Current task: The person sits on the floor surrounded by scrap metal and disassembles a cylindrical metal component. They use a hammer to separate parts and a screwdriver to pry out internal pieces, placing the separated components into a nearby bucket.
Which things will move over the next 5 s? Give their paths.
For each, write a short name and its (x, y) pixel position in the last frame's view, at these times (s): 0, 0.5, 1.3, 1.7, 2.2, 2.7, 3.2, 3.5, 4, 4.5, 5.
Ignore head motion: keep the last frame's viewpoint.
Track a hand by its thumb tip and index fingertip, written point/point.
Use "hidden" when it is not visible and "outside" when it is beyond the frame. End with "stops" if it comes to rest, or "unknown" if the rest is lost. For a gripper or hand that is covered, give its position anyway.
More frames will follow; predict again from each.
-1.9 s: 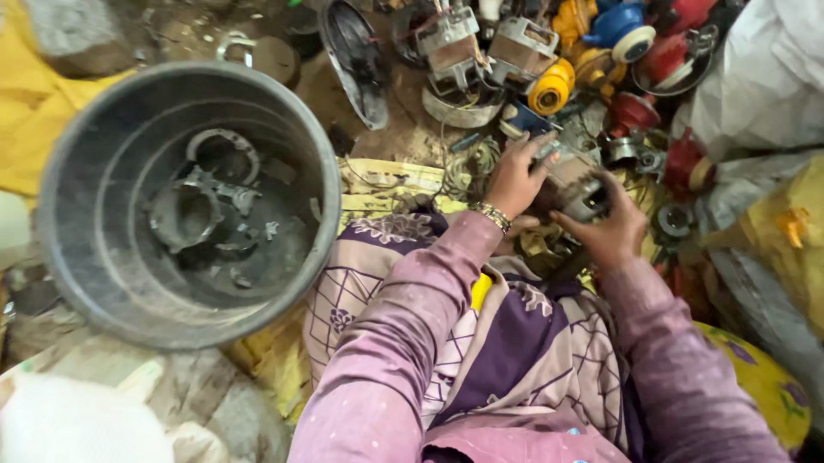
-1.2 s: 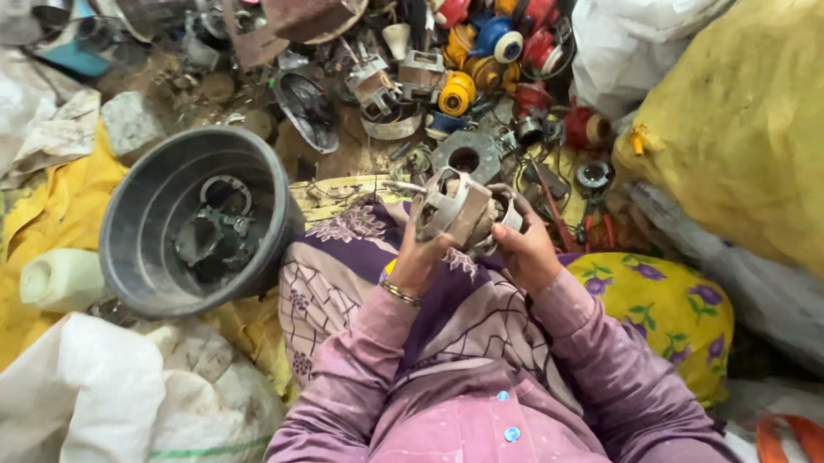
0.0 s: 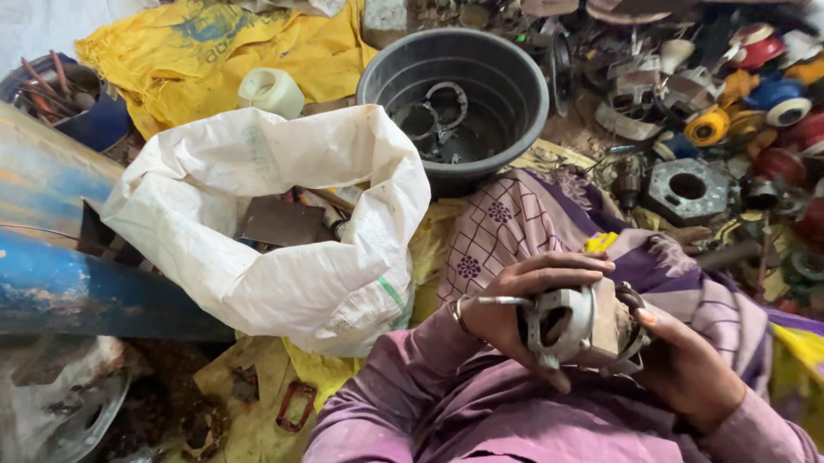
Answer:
small electric motor with metal end brackets: (590, 327) (608, 315) (709, 321) (709, 246) (721, 171) (654, 163) (644, 171) (651, 172) (625, 176) (626, 175) (699, 200)
left hand: (557, 389)/(594, 271) (597, 316)/(600, 267) (733, 331)/(712, 266) (706, 223)/(697, 223) (693, 147)/(662, 118) (639, 175)/(633, 137) (633, 198)/(632, 150) (648, 207)/(644, 142) (623, 196)/(602, 154) (629, 200)/(602, 160) (672, 229)/(697, 177)
right hand: (646, 314)/(601, 296) (611, 374)/(636, 330) (713, 369)/(707, 314) (718, 290)/(737, 241) (738, 215)/(747, 178) (745, 259)/(768, 242) (696, 268)/(704, 261) (695, 270)/(704, 264) (695, 269)/(703, 263) (696, 267)/(703, 265) (712, 264)/(719, 263)

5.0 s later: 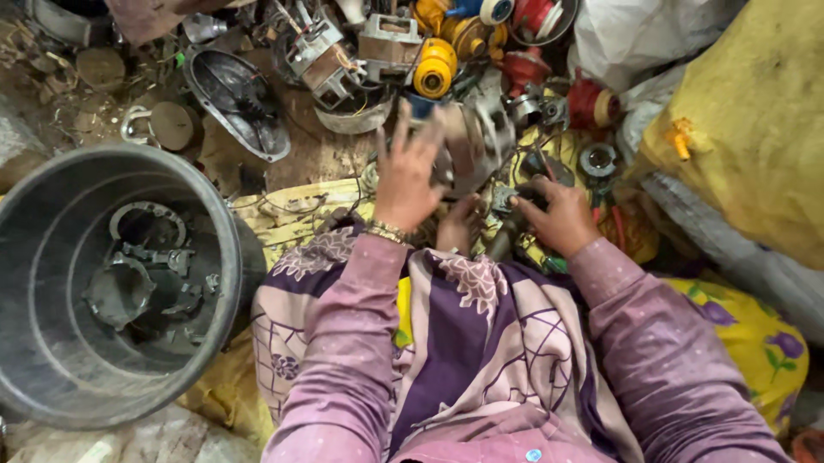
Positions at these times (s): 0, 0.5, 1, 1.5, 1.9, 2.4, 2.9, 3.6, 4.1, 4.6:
small electric motor with metal end brackets: (463, 144) (466, 165) (472, 169) (472, 171) (472, 173) (468, 171) (465, 173) (468, 173) stops
left hand: (459, 188)/(443, 121) (459, 192)/(451, 139) (464, 202)/(463, 133) (470, 203)/(463, 137) (457, 198)/(460, 146) (474, 196)/(458, 144) (461, 204)/(451, 145) (459, 204)/(454, 146) (469, 206)/(461, 147) (462, 202)/(459, 147)
right hand: (516, 201)/(524, 189) (518, 184)/(530, 163) (488, 209)/(496, 148) (482, 205)/(517, 125) (477, 199)/(492, 148) (477, 191)/(490, 144) (484, 206)/(491, 161) (468, 207)/(492, 143) (504, 168)/(515, 144) (485, 218)/(481, 157)

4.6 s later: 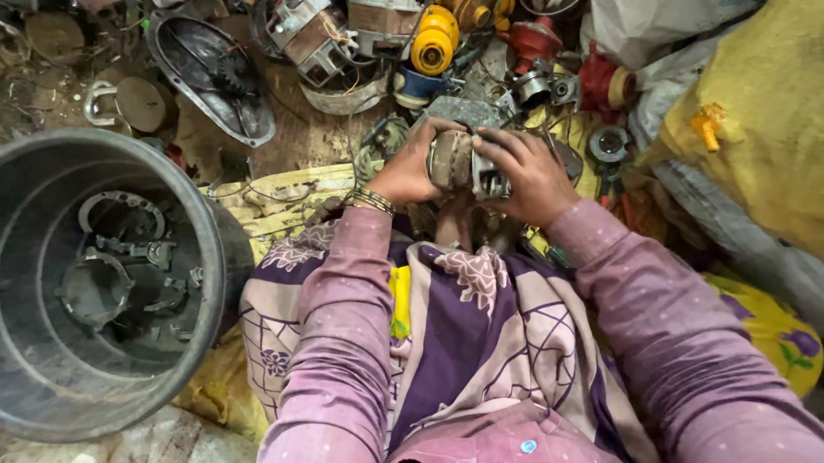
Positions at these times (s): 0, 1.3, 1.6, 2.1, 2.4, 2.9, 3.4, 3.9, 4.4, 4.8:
small electric motor with metal end brackets: (465, 162) (468, 164) (467, 162) (467, 159) (471, 161) (470, 164) (470, 171) (476, 173) (460, 146) (451, 131)
steel hammer with wooden handle: (510, 231) (510, 231) (510, 231) (510, 231) (510, 231) (510, 231) (510, 231) (510, 231) (510, 231) (530, 196)
left hand: (459, 186)/(456, 126) (450, 189)/(456, 127) (452, 194)/(454, 128) (456, 194)/(448, 126) (458, 189)/(454, 131) (453, 194)/(466, 132) (453, 196)/(465, 137) (464, 200)/(470, 137) (465, 184)/(437, 125) (476, 164)/(408, 112)
right hand: (483, 203)/(480, 139) (515, 144)/(525, 126) (467, 191)/(490, 136) (484, 188)/(520, 104) (467, 184)/(497, 129) (482, 198)/(487, 129) (488, 211)/(502, 134) (487, 209)/(482, 142) (504, 197)/(520, 123) (514, 206)/(522, 204)

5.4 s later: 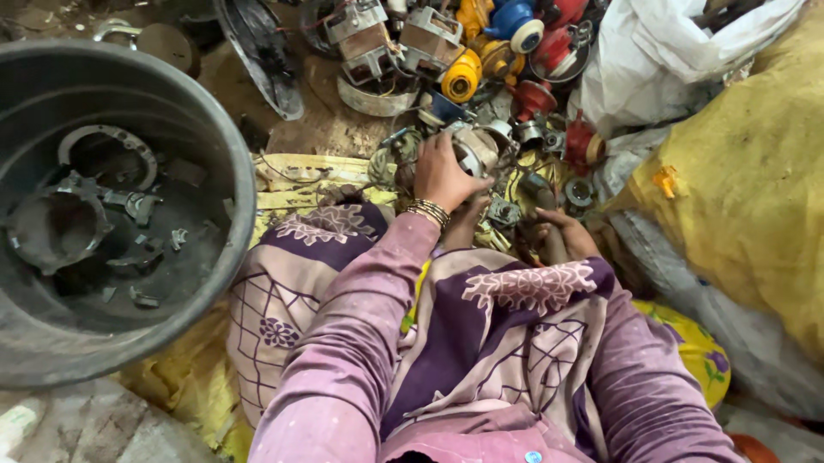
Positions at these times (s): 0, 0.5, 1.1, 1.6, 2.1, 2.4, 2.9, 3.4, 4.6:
small electric motor with metal end brackets: (476, 149) (474, 147) (473, 132) (476, 133) (479, 134) (474, 131) (458, 128) (463, 139) (474, 143)
steel hammer with wooden handle: (547, 219) (623, 181) (557, 161) (547, 149) (536, 157) (586, 166) (568, 158) (504, 156) (594, 144)
left hand: (489, 179)/(451, 131) (479, 184)/(447, 117) (493, 168)/(430, 113) (481, 169)/(449, 114) (479, 170)/(451, 113) (489, 164)/(442, 118) (474, 153)/(423, 101) (469, 173)/(454, 112) (480, 163)/(425, 104)
right hand: (538, 208)/(533, 216) (573, 193)/(604, 177) (540, 185)/(572, 170) (528, 179)/(556, 176) (525, 183)/(551, 182) (563, 186)/(572, 189) (548, 184)/(556, 188) (508, 186)/(530, 180) (565, 173)/(571, 181)

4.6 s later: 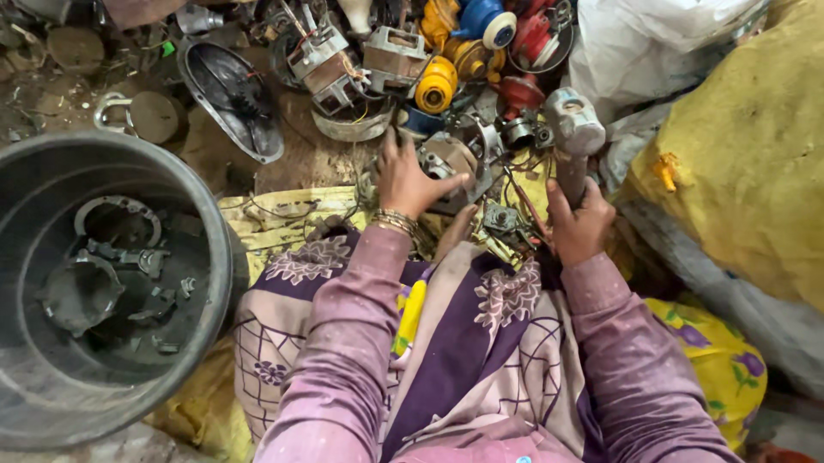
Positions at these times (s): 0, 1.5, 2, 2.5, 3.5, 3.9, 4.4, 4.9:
steel hammer with wooden handle: (573, 152) (539, 165) (482, 179) (451, 245) (552, 155) (561, 163) (528, 165) (514, 177)
left hand: (464, 180)/(399, 127) (463, 189)/(412, 130) (434, 176)/(431, 131) (448, 177)/(430, 123) (466, 199)/(407, 123) (450, 183)/(391, 121) (472, 194)/(418, 126) (462, 179)/(402, 113)
right hand: (550, 183)/(560, 188) (524, 197)/(537, 194) (490, 206)/(521, 201) (466, 262)/(485, 242) (538, 195)/(548, 204) (548, 186)/(544, 209) (522, 203)/(530, 207) (506, 202)/(528, 204)

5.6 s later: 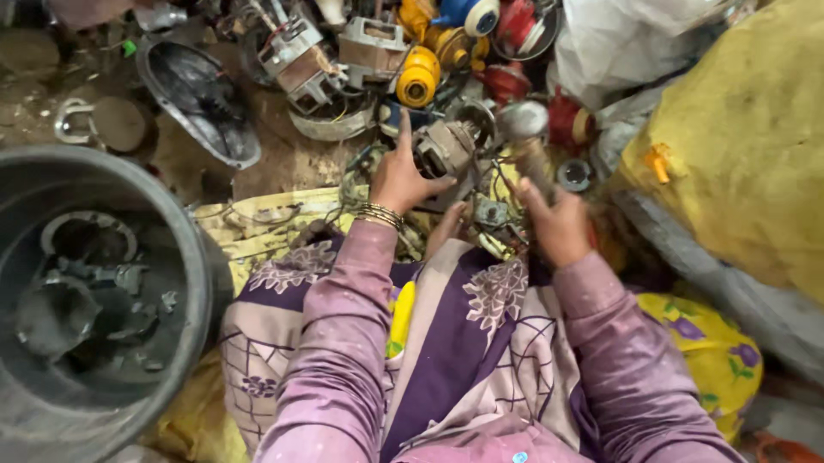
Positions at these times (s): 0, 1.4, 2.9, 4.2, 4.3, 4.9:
small electric motor with metal end brackets: (449, 145) (424, 143) (431, 133) (441, 160) (436, 151) (430, 148)
steel hammer with wooden handle: (530, 152) (520, 145) (549, 146) (506, 173) (507, 172) (523, 147)
left hand: (452, 187)/(401, 108) (442, 184)/(375, 117) (447, 177)/(391, 109) (443, 192)/(389, 117) (436, 176)/(386, 113) (449, 185)/(384, 121)
right hand: (525, 182)/(529, 193) (498, 184)/(503, 190) (537, 175)/(532, 193) (502, 197)/(519, 202) (503, 197)/(515, 200) (511, 189)/(524, 202)

